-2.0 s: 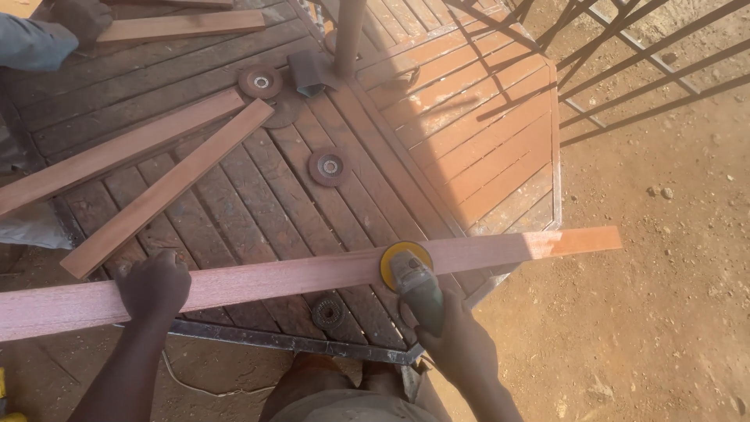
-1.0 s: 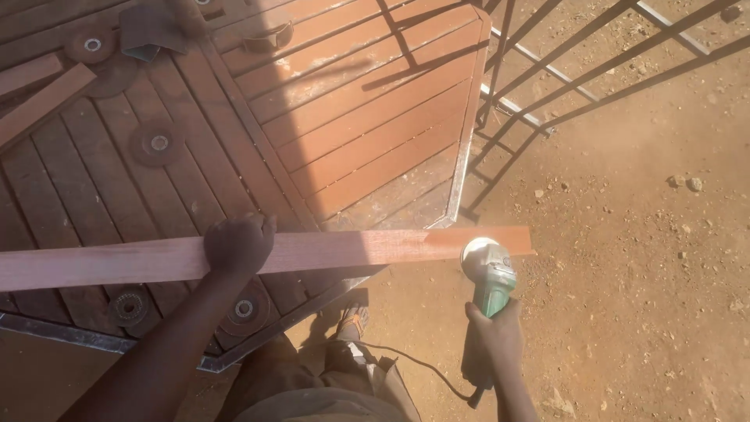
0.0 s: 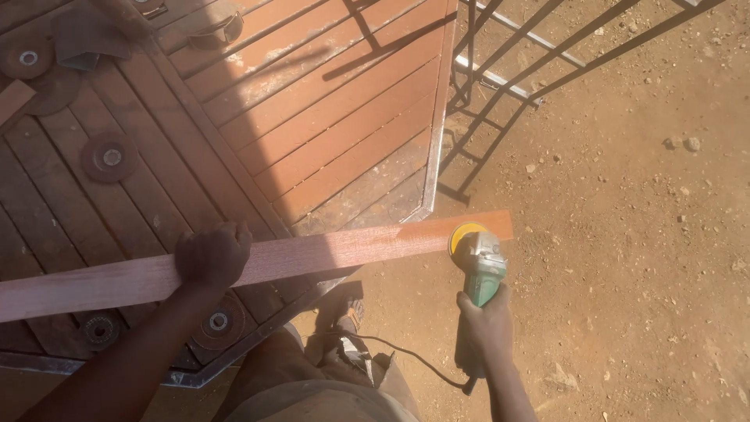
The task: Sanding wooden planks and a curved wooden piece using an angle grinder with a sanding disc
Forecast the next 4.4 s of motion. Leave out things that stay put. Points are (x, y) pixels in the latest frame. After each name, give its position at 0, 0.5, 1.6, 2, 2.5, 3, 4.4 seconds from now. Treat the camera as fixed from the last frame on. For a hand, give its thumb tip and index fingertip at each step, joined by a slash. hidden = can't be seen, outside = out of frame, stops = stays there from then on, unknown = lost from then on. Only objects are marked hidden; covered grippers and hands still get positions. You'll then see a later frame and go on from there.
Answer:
green angle grinder with yellow sanding disc: (483, 270) (433, 267) (471, 266) (532, 254) (430, 261) (542, 250) (460, 267)
long curved wooden piece: (267, 260) (269, 260) (278, 261) (279, 260) (279, 261) (274, 260) (283, 262)
right hand: (462, 296)/(484, 293) (424, 303)/(448, 290) (462, 299)/(479, 288) (511, 272)/(533, 278) (427, 295)/(443, 278) (520, 266)/(540, 275) (456, 303)/(471, 283)

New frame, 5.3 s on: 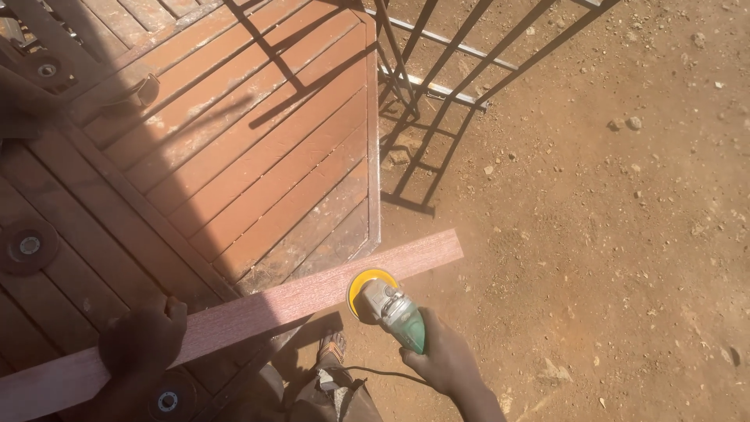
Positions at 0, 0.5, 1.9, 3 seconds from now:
green angle grinder with yellow sanding disc: (395, 313) (491, 278) (409, 283) (312, 334)
long curved wooden piece: (237, 320) (228, 324) (186, 339) (104, 364)
left hand: (167, 303)/(164, 320) (170, 307)/(166, 321) (128, 313)/(123, 333) outside
right hand: (406, 353)/(416, 320) (477, 301)/(497, 302) (390, 315)/(415, 309) (291, 367)/(317, 360)

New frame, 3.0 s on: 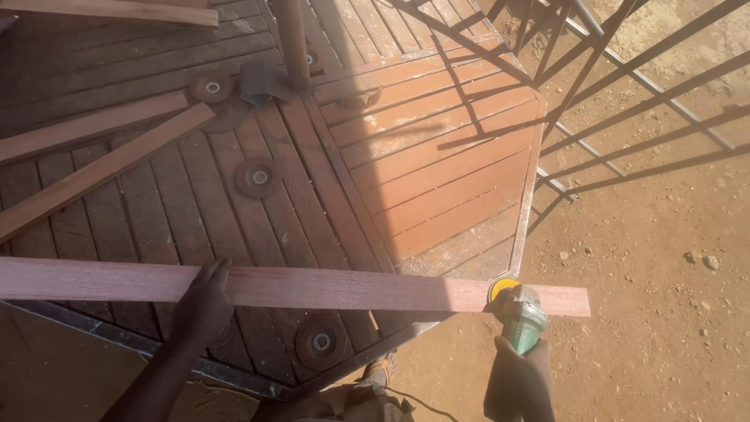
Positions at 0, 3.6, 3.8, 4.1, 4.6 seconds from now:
green angle grinder with yellow sanding disc: (523, 320) hidden (400, 359) (322, 359) (90, 393)
long curved wooden piece: (293, 288) (312, 290) (309, 299) (296, 303) (191, 329)
left hand: (219, 294)/(226, 260) (232, 311)/(205, 281) (148, 339)/(105, 308) (35, 347)/(15, 324) outside

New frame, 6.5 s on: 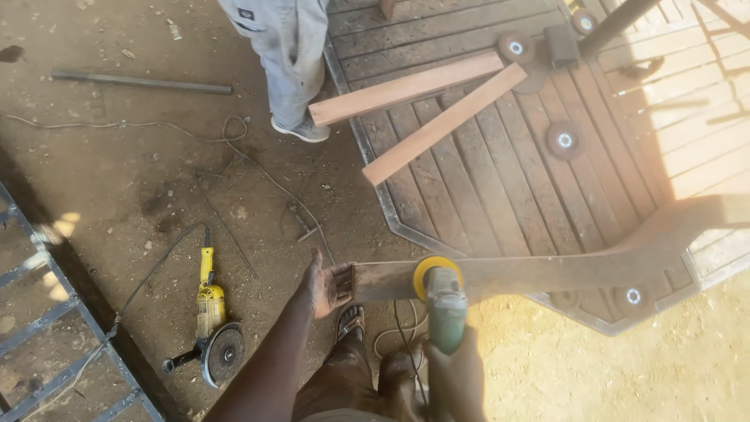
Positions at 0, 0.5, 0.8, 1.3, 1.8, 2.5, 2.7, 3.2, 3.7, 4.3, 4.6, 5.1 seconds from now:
green angle grinder with yellow sanding disc: (445, 307) (458, 324) (514, 348) (589, 385) (624, 397) (435, 378) (450, 376) (503, 368) (459, 384) (494, 373) (464, 373) (475, 371)
long curved wooden piece: (562, 273) (600, 276) (607, 279) (624, 263) (618, 251) (578, 275) (577, 276) (586, 275) (579, 280) (583, 285) stops
left hand: (314, 250)/(356, 267) (363, 263)/(356, 277) (354, 283)/(355, 294) (356, 318)/(364, 336) (370, 328)/(364, 329) (339, 327)/(387, 326) (337, 326)/(387, 323) (334, 328)/(385, 325) (330, 327)/(387, 328) (331, 333)/(385, 327) (332, 349)/(384, 330) (336, 348)/(377, 325)
right hand: (424, 348)/(443, 341) (441, 366)/(463, 347) (489, 383)/(503, 379) (560, 416)/(573, 416) outside outside/(453, 396) outside/(466, 395) (490, 413)/(513, 403) outside/(474, 409) (483, 418)/(506, 409) (461, 420)/(483, 401) (480, 418)/(493, 382)

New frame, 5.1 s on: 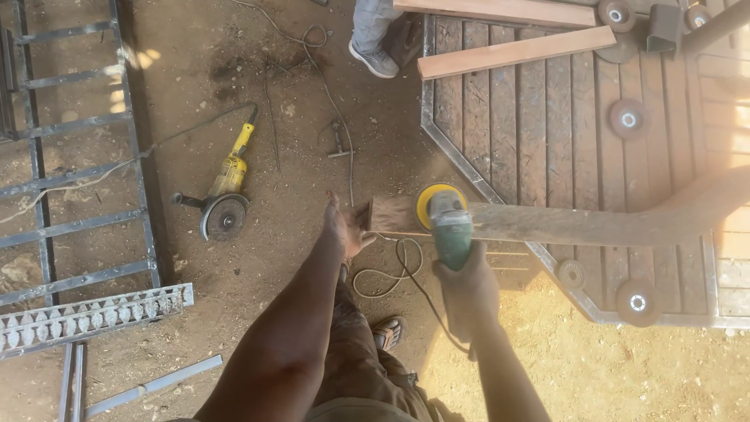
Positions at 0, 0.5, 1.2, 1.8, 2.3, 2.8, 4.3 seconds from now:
green angle grinder with yellow sanding disc: (450, 229) (519, 245) (536, 247) (434, 244) (561, 247) (481, 243) (509, 242)
long curved wooden piece: (592, 227) (608, 229) (609, 228) (607, 228) (615, 229) stops
left hand: (328, 195)/(372, 203) (338, 195)/(374, 203) (360, 198)/(376, 210) (344, 188)/(378, 199) (349, 191)/(371, 205) (341, 180)/(373, 195) (451, 153)/(460, 131)
right hand: (437, 267)/(463, 250) (490, 276)/(524, 269) (514, 282)/(540, 272) (428, 285)/(450, 266) (538, 280)/(561, 283) (462, 278)/(489, 276) (488, 275)/(509, 274)

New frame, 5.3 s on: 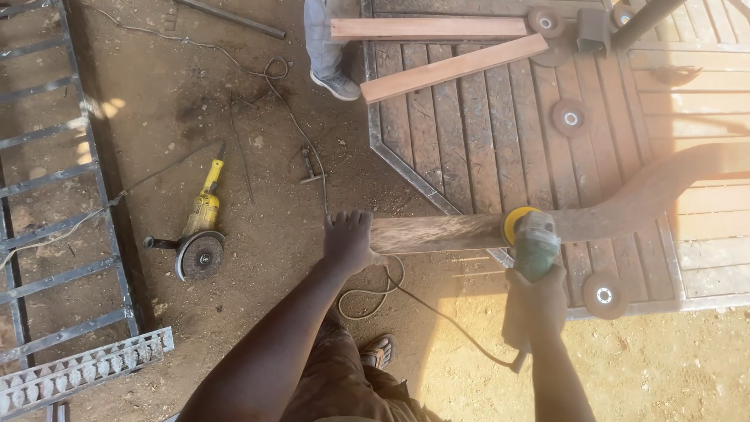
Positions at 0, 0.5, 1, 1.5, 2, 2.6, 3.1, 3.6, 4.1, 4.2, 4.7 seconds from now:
green angle grinder with yellow sanding disc: (534, 245) (419, 261) (497, 277) (402, 275) (506, 269) (383, 272) (364, 260) (388, 238) (554, 237) (579, 238) (459, 264)
long curved wooden piece: (586, 224) (565, 227) (568, 226) (569, 228) (571, 227) (560, 226) (558, 226) (574, 222) (589, 221) (605, 221) (603, 225)
left hand: (378, 257)/(366, 221) (305, 205)/(338, 224) (299, 203)/(335, 224) (297, 201)/(337, 223) (301, 201)/(337, 225) (285, 204)/(334, 219) (278, 208)/(325, 222) (294, 204)/(324, 221) (364, 243)/(346, 225) (366, 240)/(343, 223) (359, 237)/(334, 221)
right hand: (504, 275)/(542, 273) (405, 303)/(428, 289) (477, 310)/(496, 313) (396, 316)/(418, 295) (484, 298)/(508, 304) (373, 313)/(398, 293) (352, 299)/(381, 280) (379, 279)/(401, 263) (532, 263)/(565, 258) (556, 264)/(590, 259) (465, 306)/(477, 277)

